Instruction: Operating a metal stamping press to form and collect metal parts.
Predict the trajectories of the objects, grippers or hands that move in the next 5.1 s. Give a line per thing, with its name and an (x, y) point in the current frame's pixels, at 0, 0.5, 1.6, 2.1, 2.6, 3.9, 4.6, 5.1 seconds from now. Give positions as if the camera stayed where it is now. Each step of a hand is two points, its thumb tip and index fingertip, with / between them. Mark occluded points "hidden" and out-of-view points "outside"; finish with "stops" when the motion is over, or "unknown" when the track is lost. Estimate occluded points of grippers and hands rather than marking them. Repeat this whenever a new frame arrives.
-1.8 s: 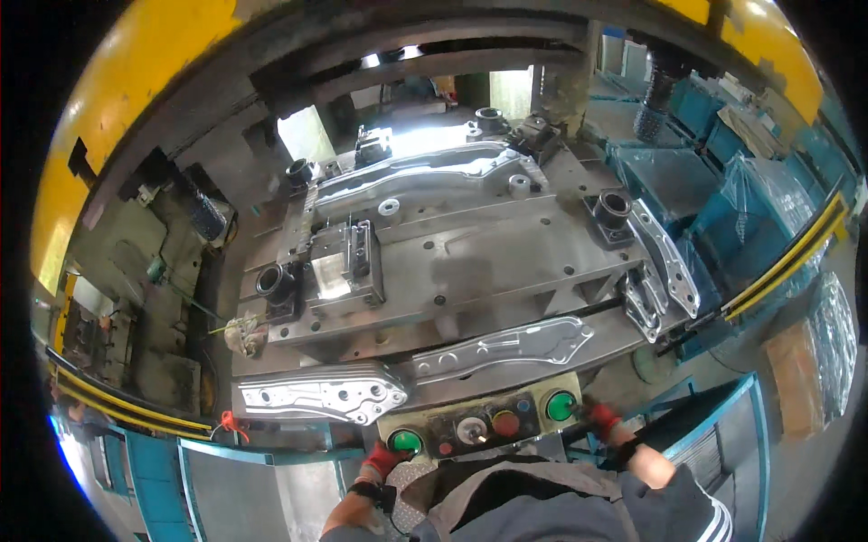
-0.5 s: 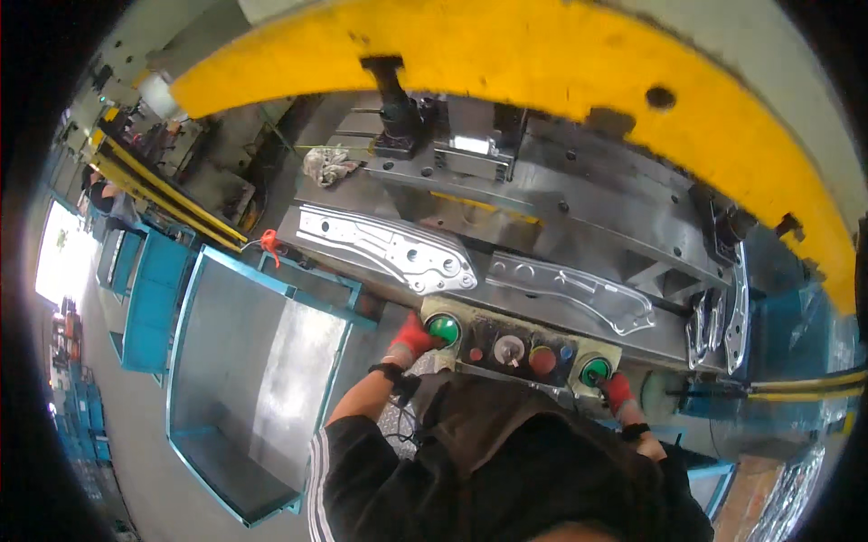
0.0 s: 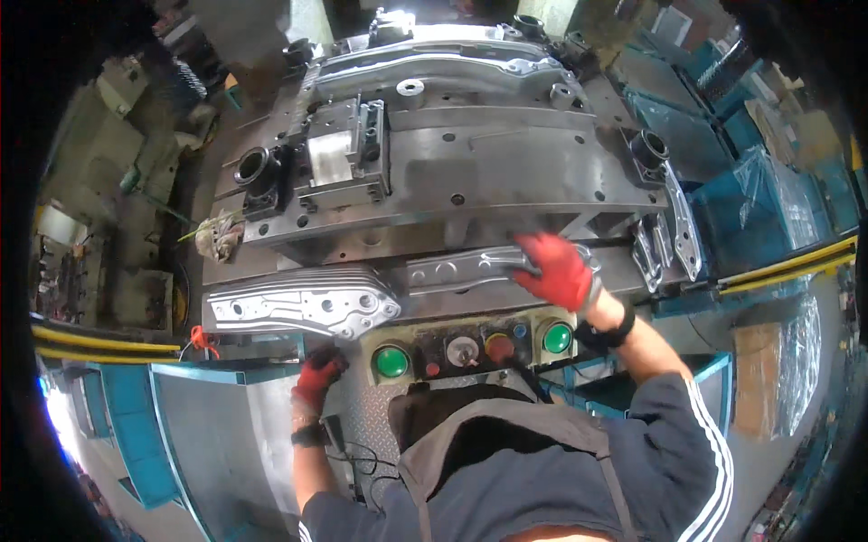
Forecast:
curved stamped metal part: (434, 62) (434, 62) (434, 62) (434, 62) (432, 55) (305, 313) stops
curved stamped metal part: (495, 266) (508, 272) (604, 182) (586, 169) (585, 166) (458, 101) (449, 51) (456, 58)
left hand: (337, 363)/(336, 350) (350, 378)/(344, 366) (653, 267)/(627, 170) (577, 170)/(560, 118) (452, 55)/(445, 28) (309, 322)/(305, 280) (309, 320)/(306, 286) (309, 322)/(304, 287)
right hand: (514, 272)/(516, 234) (509, 292)/(500, 250) (621, 139)/(600, 140) (596, 136)/(579, 134) (597, 147)/(582, 141) (533, 142)/(516, 88) (470, 67)/(449, 41) (455, 74)/(440, 54)

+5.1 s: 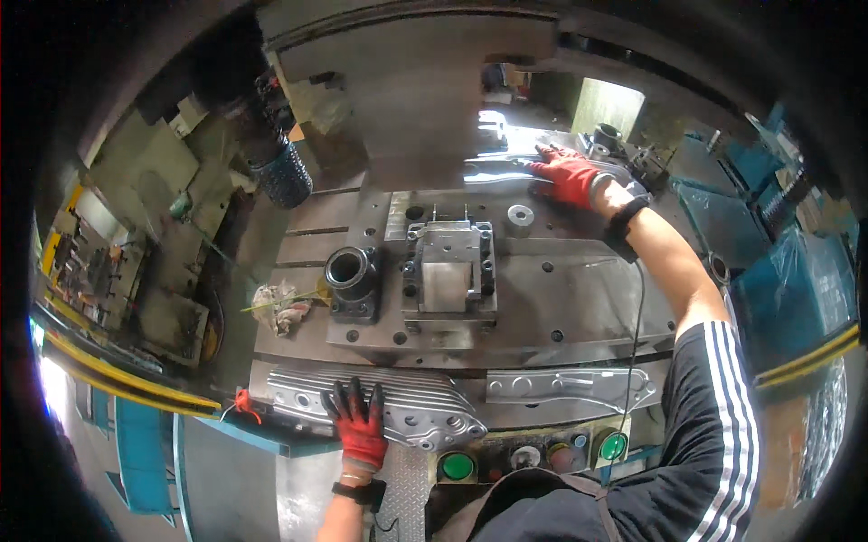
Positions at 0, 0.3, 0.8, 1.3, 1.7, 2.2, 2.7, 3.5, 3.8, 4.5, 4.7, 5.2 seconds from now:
stack of punched metal parts: (380, 398) (380, 398) (357, 429) (357, 380) (362, 367) (338, 414) (348, 420) (335, 419) (330, 422) (341, 427) (331, 440) (285, 492)
left hand: (376, 420)/(376, 387) (382, 419)/(374, 384) (373, 421)/(329, 418) (436, 391)/(392, 389) (431, 380)/(393, 380) (387, 402)/(379, 406) (372, 416)/(371, 403) (364, 425)/(365, 416) (366, 445)/(354, 427) (332, 438)/(348, 424) (329, 448)/(343, 436) (285, 518)/(293, 501)
right hand: (542, 188)/(527, 165) (527, 246)/(529, 199) (409, 422)/(401, 375) (459, 337)/(457, 335) (465, 313)/(463, 322) (407, 417)/(401, 384) (550, 376)/(547, 349) (401, 418)/(396, 394) (399, 420)/(394, 406) (415, 418)/(406, 422) (407, 437)/(404, 429) (365, 506)/(365, 476)

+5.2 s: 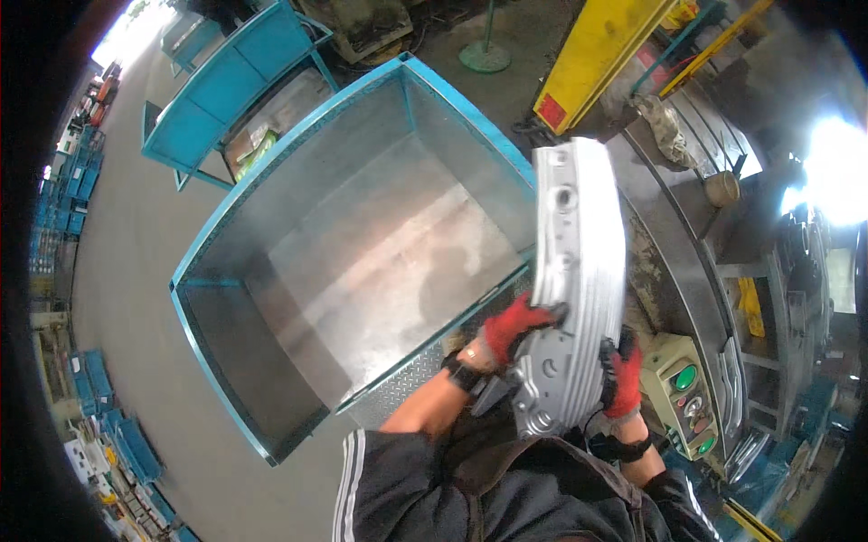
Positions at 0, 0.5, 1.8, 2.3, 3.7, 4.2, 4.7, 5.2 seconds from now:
stack of punched metal parts: (576, 285) (453, 299) (434, 179) (442, 196) stops
left hand: (555, 315)/(558, 296) (427, 313)/(441, 310) (424, 216)/(414, 206) (395, 294)/(396, 285) (656, 368)/(671, 332) (700, 425)/(717, 416) (639, 527)/(649, 528) outside
right hand: (601, 354)/(621, 327) (478, 308)/(497, 306) (478, 216)/(461, 211) (584, 339)/(577, 340) (593, 481)/(589, 480) (591, 501)/(582, 504) outside outside

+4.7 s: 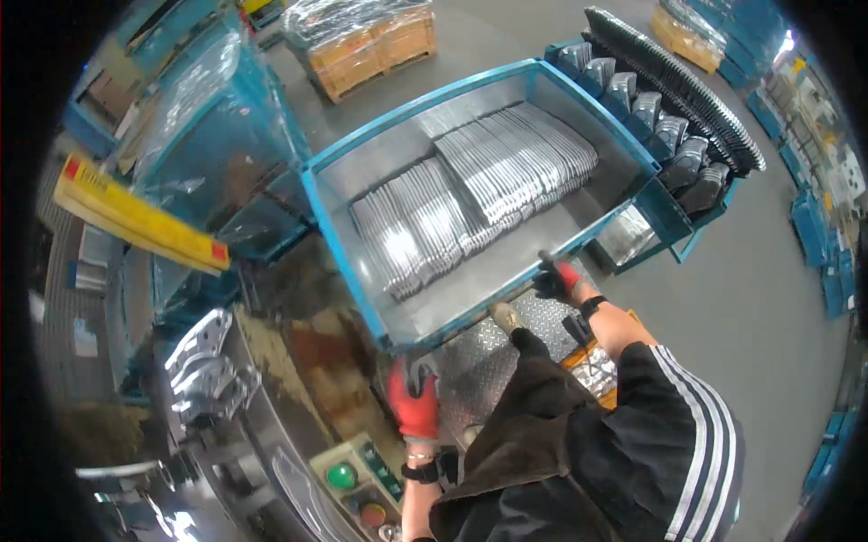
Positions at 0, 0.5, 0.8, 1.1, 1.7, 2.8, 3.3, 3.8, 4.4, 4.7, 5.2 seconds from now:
stack of metal blanks: (468, 183) (475, 168) (467, 180) (472, 177) (481, 181) (524, 234) (523, 242) (534, 229) (473, 190) (326, 323) (351, 523)
left hand: (431, 377)/(406, 358) (468, 209)/(460, 208) (444, 204)/(447, 213) (442, 200)/(441, 203) (468, 222)/(454, 229) (479, 266)/(461, 272) (511, 271)/(508, 273) (536, 253)/(538, 260) (490, 208)/(462, 200) (388, 340)/(353, 325) (364, 501)/(356, 503)
right hand: (543, 255)/(534, 272) (527, 208)/(518, 212) (504, 237)/(498, 243) (487, 200)/(502, 202) (496, 216)/(499, 215) (561, 271)/(554, 272) (542, 254)/(554, 243) (549, 236)/(558, 228) (530, 189)/(517, 170) (386, 298)/(348, 277) (341, 522)/(335, 503)

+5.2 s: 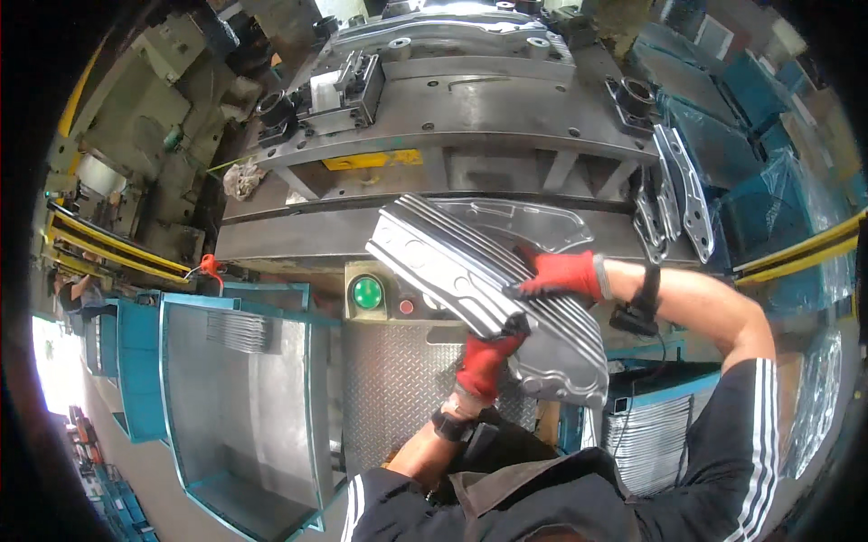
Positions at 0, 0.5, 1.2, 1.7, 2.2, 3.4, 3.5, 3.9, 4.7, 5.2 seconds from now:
stack of metal blanks: (495, 291) (504, 203) (511, 213) (512, 212) (504, 219) stops
left hand: (521, 334)/(514, 311) (536, 221)/(537, 209) (510, 253)/(519, 249) (498, 234)/(510, 238) (460, 235)/(481, 247) (342, 353)/(343, 348) (352, 344)/(347, 333) (378, 298)/(376, 287) (372, 302)/(359, 287) (374, 301)/(361, 282)
right hand: (510, 291)/(509, 267) (550, 244)/(532, 184) (549, 266)/(579, 215) (545, 255)/(578, 212) (537, 283)/(579, 253) (573, 272)/(609, 252) (582, 269)/(612, 256) (570, 286)/(568, 288) (540, 296)/(547, 282) (538, 296)/(547, 282)

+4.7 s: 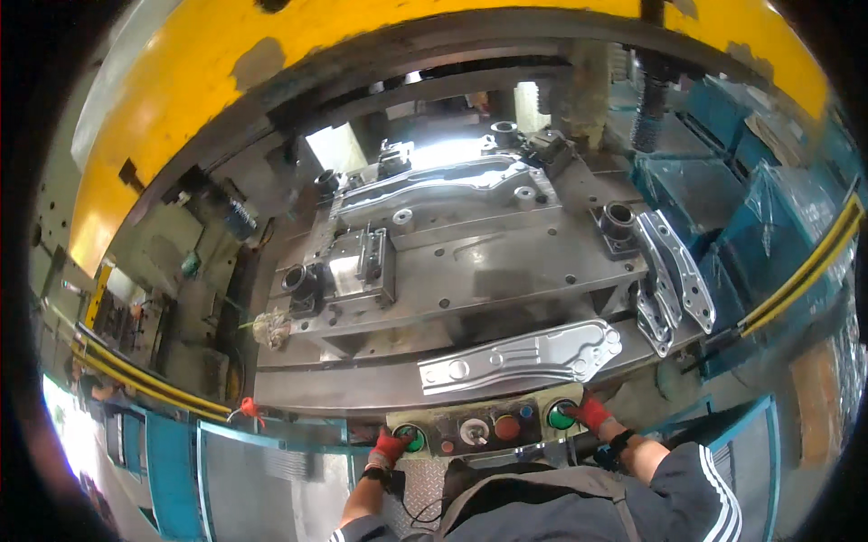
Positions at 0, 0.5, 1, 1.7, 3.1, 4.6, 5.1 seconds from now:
curved stamped metal part: (431, 180) (431, 180) (431, 180) (431, 180) (431, 178) (378, 379) (369, 385)
curved metal blank: (522, 352) (522, 352) (522, 352) (524, 355) (566, 255) (603, 256) (448, 173)
left hand: (412, 436)/(397, 423) (413, 436)/(399, 420) (410, 436)/(396, 421) (408, 427)/(392, 416) (483, 207)/(476, 159) (374, 380)/(368, 357) (363, 375)/(363, 358)
right hand: (565, 408)/(569, 393) (563, 408)/(570, 392) (564, 410)/(572, 388) (525, 379)/(500, 345) (562, 222)/(545, 230) (583, 224)/(575, 219) (473, 197)/(458, 173)

